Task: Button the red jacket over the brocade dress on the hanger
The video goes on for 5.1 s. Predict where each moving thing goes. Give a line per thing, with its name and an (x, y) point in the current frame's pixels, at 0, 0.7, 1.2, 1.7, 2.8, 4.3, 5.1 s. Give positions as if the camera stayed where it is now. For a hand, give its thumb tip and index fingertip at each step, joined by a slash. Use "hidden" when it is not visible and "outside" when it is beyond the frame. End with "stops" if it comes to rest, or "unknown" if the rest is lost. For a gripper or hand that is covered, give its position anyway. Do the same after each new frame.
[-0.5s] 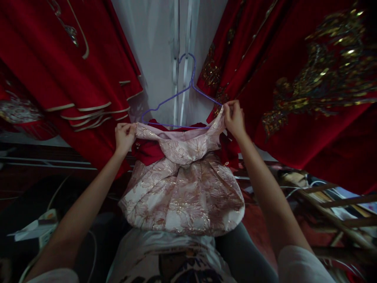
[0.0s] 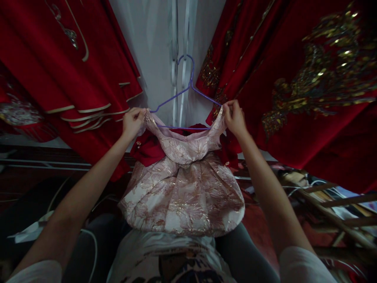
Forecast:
small red jacket: (150, 149) (150, 149) (149, 146) (162, 134) (168, 126) (183, 120) (187, 119)
left hand: (146, 110)/(148, 114) (150, 138)/(147, 130) (141, 121)/(138, 123) (168, 107)/(164, 112) (175, 110)/(170, 112) (174, 109)/(171, 111) (178, 111)/(173, 114)
right hand: (224, 105)/(223, 106) (223, 107)/(221, 107) (222, 107)/(220, 107) (225, 104)/(223, 107) (208, 106)/(213, 116) (204, 112)/(209, 108) (235, 122)/(241, 118)

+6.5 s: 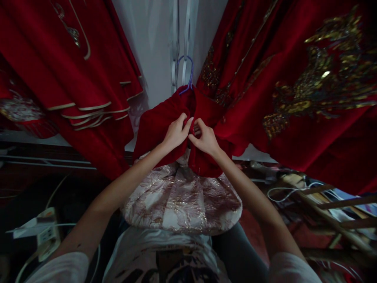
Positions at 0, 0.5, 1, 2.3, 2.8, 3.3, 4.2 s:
left hand: (191, 120)/(188, 125) (191, 132)/(182, 129) (188, 129)/(186, 127) (187, 134)/(187, 130) (189, 138)/(188, 133) (174, 143)/(172, 137) (169, 142)/(168, 140)
right hand: (191, 135)/(193, 129) (193, 131)/(195, 124) (192, 131)/(193, 126) (188, 132)/(192, 127) (190, 130)/(194, 128) (198, 150)/(201, 137) (171, 149)/(175, 142)

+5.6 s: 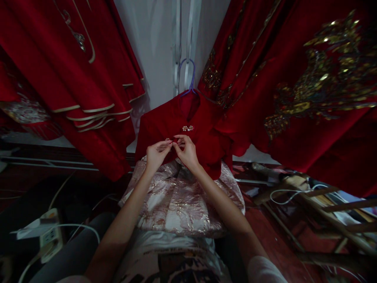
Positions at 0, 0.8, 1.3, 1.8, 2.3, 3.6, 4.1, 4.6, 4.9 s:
left hand: (172, 146)/(171, 142) (172, 148)/(171, 145) (172, 149)/(167, 145) (165, 156)/(165, 151) (168, 159)/(163, 154) (176, 167)/(174, 165) stops
right hand: (176, 144)/(175, 137) (176, 144)/(173, 139) (184, 158)/(185, 155) (183, 165)/(183, 161) (189, 170)/(188, 168) (178, 164)/(177, 163) stops

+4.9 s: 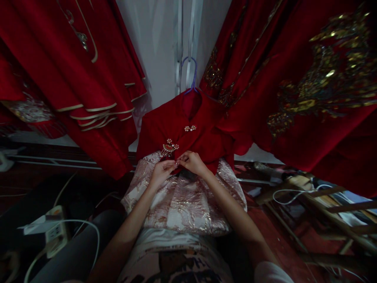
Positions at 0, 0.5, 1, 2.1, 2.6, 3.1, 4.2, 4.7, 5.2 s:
small red jacket: (186, 134) (186, 134) (187, 133) (188, 134) (188, 134) (190, 136) (192, 136) (192, 136) (190, 119)
left hand: (179, 166)/(176, 163) (178, 167)/(176, 164) (180, 166)/(177, 165) (172, 145)/(176, 143) (176, 143)/(178, 145) (191, 129)/(191, 125) (194, 129)/(194, 129) (195, 129)/(195, 128) (179, 133)/(175, 136)
right hand: (179, 162)/(177, 160) (181, 164)/(179, 162) (183, 164)/(184, 160) (194, 171)/(194, 167) (193, 173)/(194, 168) (201, 178)/(199, 172) (198, 167)/(192, 165) (199, 146)/(199, 142) (181, 123)/(201, 114)

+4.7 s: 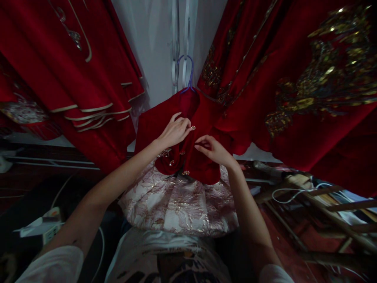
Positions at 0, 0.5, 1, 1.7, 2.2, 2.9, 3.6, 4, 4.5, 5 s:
pink brocade dress: (180, 197) (180, 197) (180, 197) (182, 182) (183, 183) (182, 187) stops
small red jacket: (187, 137) (186, 118) (186, 112) (181, 124) (145, 142) stops
purple wire hanger: (189, 88) (189, 88) (189, 88) (189, 88) (189, 88) (189, 88) (189, 88) (189, 88) (189, 88) (181, 94)
left hand: (192, 129)/(192, 128) (176, 133)/(172, 136) (158, 108)/(150, 110) (154, 107)/(154, 110) (151, 110)/(153, 112) (179, 135)/(179, 136) (183, 145)/(184, 145) (183, 144)/(182, 145) (184, 145)/(184, 145) (188, 141)/(188, 143)
right hand: (196, 146)/(196, 143) (177, 123)/(198, 114) (215, 111)/(225, 104) (234, 105)/(232, 111) (228, 111)/(227, 109) (210, 132)/(208, 131) (240, 119)/(240, 119) (235, 116)/(234, 115) (239, 117)/(238, 116) (215, 107)/(213, 110)

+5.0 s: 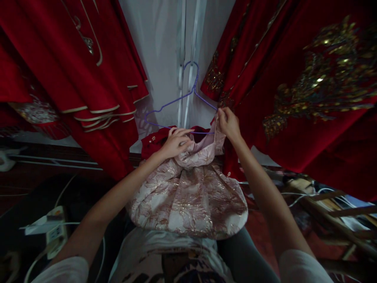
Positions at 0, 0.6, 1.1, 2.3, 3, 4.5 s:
small red jacket: (151, 144) (151, 144) (151, 144) (151, 144) (151, 144) (170, 132)
left hand: (193, 143)/(192, 145) (142, 125)/(147, 123) (156, 148)/(153, 144) (141, 120)/(143, 120) (152, 115)/(151, 113) (180, 113)/(179, 114)
right hand: (220, 111)/(217, 113) (224, 110)/(221, 113) (224, 110)/(222, 112) (226, 109)/(223, 111) (224, 110)/(222, 113) (211, 108)/(214, 115)

